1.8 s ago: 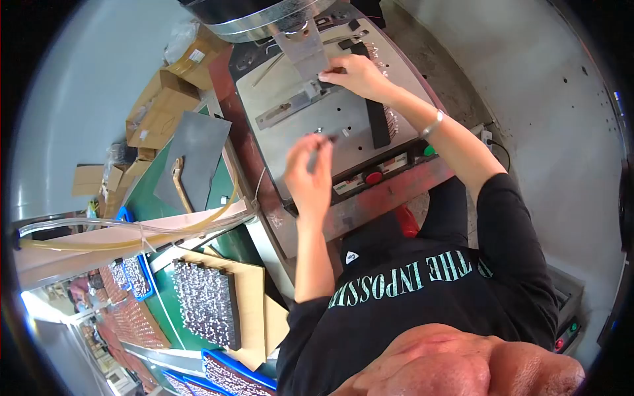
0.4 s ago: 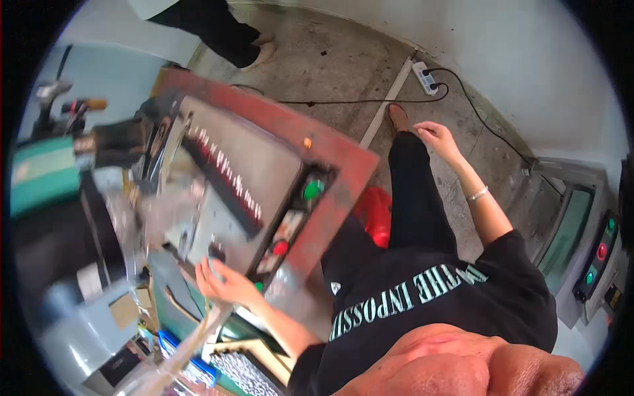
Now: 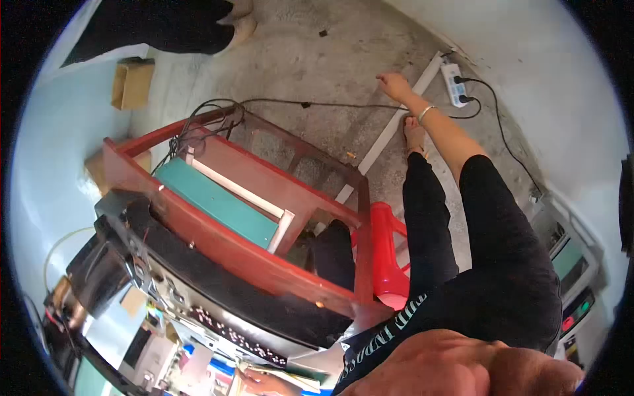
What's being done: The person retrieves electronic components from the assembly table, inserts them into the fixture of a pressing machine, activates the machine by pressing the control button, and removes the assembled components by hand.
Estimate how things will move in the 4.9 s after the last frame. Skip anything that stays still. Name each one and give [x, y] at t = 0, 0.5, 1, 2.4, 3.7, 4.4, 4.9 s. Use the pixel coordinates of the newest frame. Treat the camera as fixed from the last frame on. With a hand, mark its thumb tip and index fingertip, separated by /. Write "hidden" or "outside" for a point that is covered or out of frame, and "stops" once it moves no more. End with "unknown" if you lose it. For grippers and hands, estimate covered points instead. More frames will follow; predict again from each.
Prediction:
black square component with leads: [323, 34] [320, 33] hidden outside outside outside outside
left hand: [261, 341]/[254, 337] [302, 313]/[301, 313] [327, 333]/[329, 334] outside outside outside outside/[347, 389]
right hand: [380, 83]/[378, 78] [328, 40]/[318, 31] [308, 89]/[305, 85] outside [348, 395]/[337, 386] outside/[346, 395] [352, 394]/outside

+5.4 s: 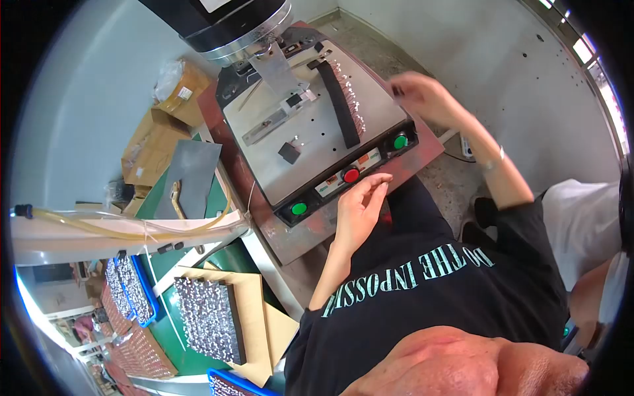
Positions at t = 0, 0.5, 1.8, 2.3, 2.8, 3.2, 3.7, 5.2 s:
black square component with leads: [398, 91] [311, 41] [331, 43] [324, 108] [321, 151] [323, 159] [329, 161] [319, 175]
black square component with leads: hidden hidden hidden [345, 111] [343, 145] [350, 153] hidden [339, 184]
left hand: [382, 188]/[386, 179] [354, 194]/[358, 187] [363, 198]/[369, 192] [328, 152]/[329, 149] [316, 159]/[323, 159] [317, 169]/[330, 162] [312, 175]/[324, 171] [303, 185]/[305, 169]
right hand: [397, 100]/[391, 85] [310, 50]/[311, 40] [323, 33]/[315, 35] [328, 100]/[321, 100] [333, 138]/[322, 141] [332, 143]/[320, 149] [330, 151]/[336, 156] [324, 171]/[326, 181]

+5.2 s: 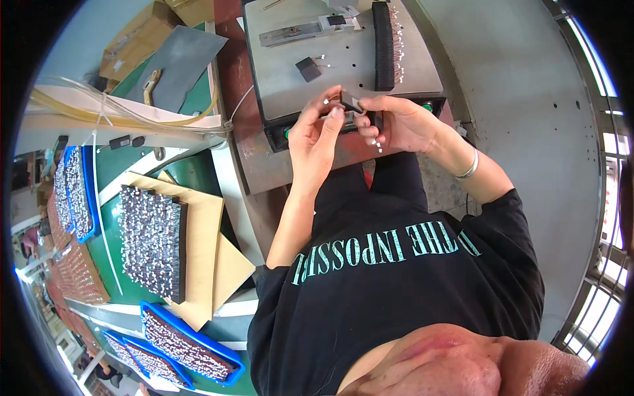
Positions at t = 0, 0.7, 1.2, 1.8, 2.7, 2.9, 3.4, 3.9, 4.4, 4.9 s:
black square component with leads: [351, 102] [323, 102] [290, 90] [291, 91] [291, 91] [291, 91] [291, 91] [302, 82] [303, 85] [312, 77]
black square component with leads: [375, 121] [364, 120] [375, 105] [367, 115] [391, 46] hidden hidden hidden hidden hidden
left hand: [330, 105]/[337, 90] [313, 106]/[314, 104] [288, 89]/[278, 86] [359, 128]/[353, 108] [348, 123]/[352, 105] [335, 119]/[342, 106] [291, 106]/[288, 96] [289, 96]/[283, 91] [271, 92]/[268, 87] [289, 55]/[286, 48]
right hand: [365, 99]/[361, 112] [368, 106]/[341, 103] [383, 79]/[376, 93] [365, 81]/[327, 89] [403, 36]/[384, 36] outside outside [322, 76]/[307, 61] [313, 87]/[296, 82] [322, 82]/[313, 72]

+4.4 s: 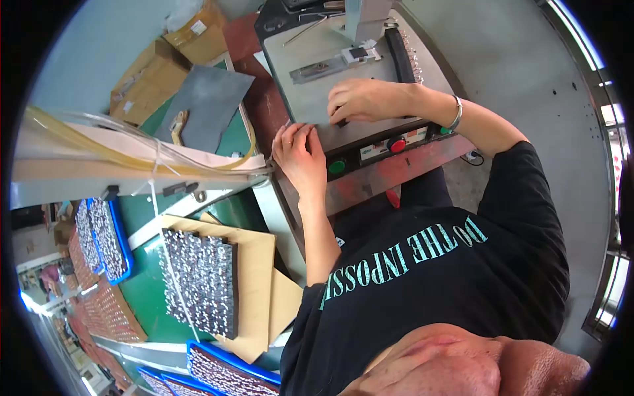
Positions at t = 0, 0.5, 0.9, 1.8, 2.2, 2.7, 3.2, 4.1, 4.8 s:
black square component with leads: hidden hidden hidden [353, 54] [355, 54] [357, 54] [358, 52] hidden [368, 53]
black square component with leads: [358, 52] [358, 52] [358, 52] [356, 162] [348, 174] [349, 174] [353, 172] [343, 97] [373, 119]
black square component with leads: [341, 121] [350, 113] [359, 105] [359, 105] [359, 105] [359, 105] [359, 105] [363, 113] [417, 113]
left hand: [313, 130]/[309, 126] [328, 95]/[323, 88] [359, 59]/[349, 48] [356, 167]/[348, 162] [348, 179]/[340, 174] [350, 178]/[342, 174] [355, 176]/[348, 172] [341, 97]/[333, 92] [379, 123]/[374, 113]
right hand: [352, 123]/[337, 120] [360, 118]/[352, 109] [379, 101]/[373, 93] [367, 56]/[362, 51] [365, 55]/[361, 49] [364, 59]/[356, 48] [357, 57]/[348, 51] [374, 114]/[367, 102] [424, 118]/[411, 105]

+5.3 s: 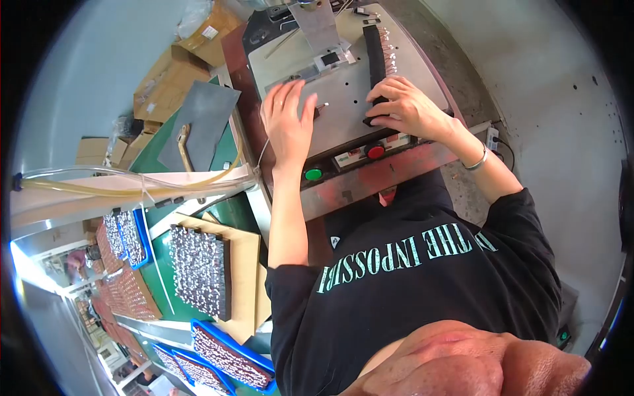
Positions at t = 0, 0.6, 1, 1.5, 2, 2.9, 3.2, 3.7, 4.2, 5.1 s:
black square component with leads: [330, 59] [297, 115] [370, 165] [331, 179] [311, 112] [308, 117] [308, 117] [308, 117] hidden hidden
black square component with leads: [369, 121] [351, 109] [334, 54] [330, 59] [330, 59] [329, 61] [318, 144] [320, 159] [305, 114] [306, 116]
black square component with leads: hidden hidden [362, 91] [362, 91] [358, 96] [369, 53] [330, 58] [328, 60] [323, 89] [313, 145]
black square component with leads: hidden hidden hidden hidden hidden hidden hidden hidden [369, 117] [331, 60]
left hand: [317, 98]/[304, 83] [301, 118]/[294, 112] [373, 168]/[371, 159] [335, 179]/[331, 175] [315, 124]/[307, 119] [323, 59]/[315, 53] [313, 148]/[311, 141] [320, 160]/[314, 158] [314, 112]/[301, 96] [310, 149]/[305, 139]
right hand: [379, 120]/[373, 112] [353, 104]/[356, 98] [330, 52]/[333, 47] [336, 49]/[342, 42] [357, 100]/[356, 82] [371, 50]/[369, 45] [330, 57]/[333, 49] [372, 100]/[361, 87] [377, 116]/[370, 107] [328, 56]/[335, 51]

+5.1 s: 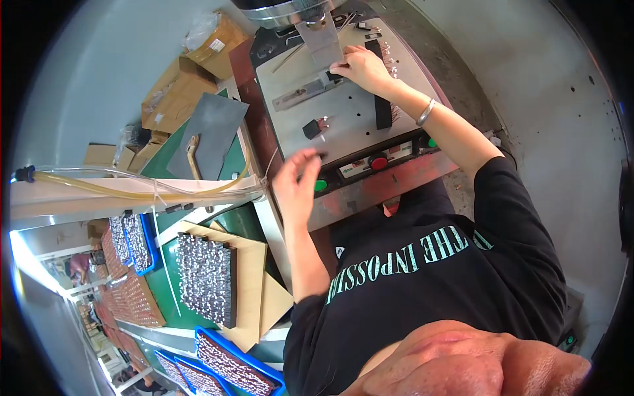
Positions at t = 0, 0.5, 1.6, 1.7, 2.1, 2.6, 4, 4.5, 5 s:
black square component with leads: [319, 156] [335, 188] [314, 132] [312, 127] [312, 127] [312, 127] hidden hidden hidden
black square component with leads: [335, 74] [333, 73] [337, 77] [337, 77] [328, 75] [348, 187] [311, 124] stops
black square component with leads: hidden hidden hidden [377, 137] [367, 93] [335, 71] hidden [329, 80] [317, 144]
black square component with leads: hidden hidden hidden hidden hidden hidden [400, 91] [415, 86] [334, 73]
left hand: [316, 160]/[311, 151] [336, 191]/[333, 187] [323, 107]/[310, 92] [323, 90]/[312, 76] [323, 74]/[316, 74] [346, 192]/[343, 188] [314, 135]/[305, 114] [330, 84]/[319, 71] [308, 148]/[306, 142]
right hand: [332, 70]/[339, 65] [331, 69]/[331, 63] [387, 149]/[370, 138] [384, 143]/[367, 133] [372, 96]/[368, 90] [332, 72]/[334, 65] [406, 91]/[403, 87] [422, 85]/[418, 79] [336, 70]/[336, 63]

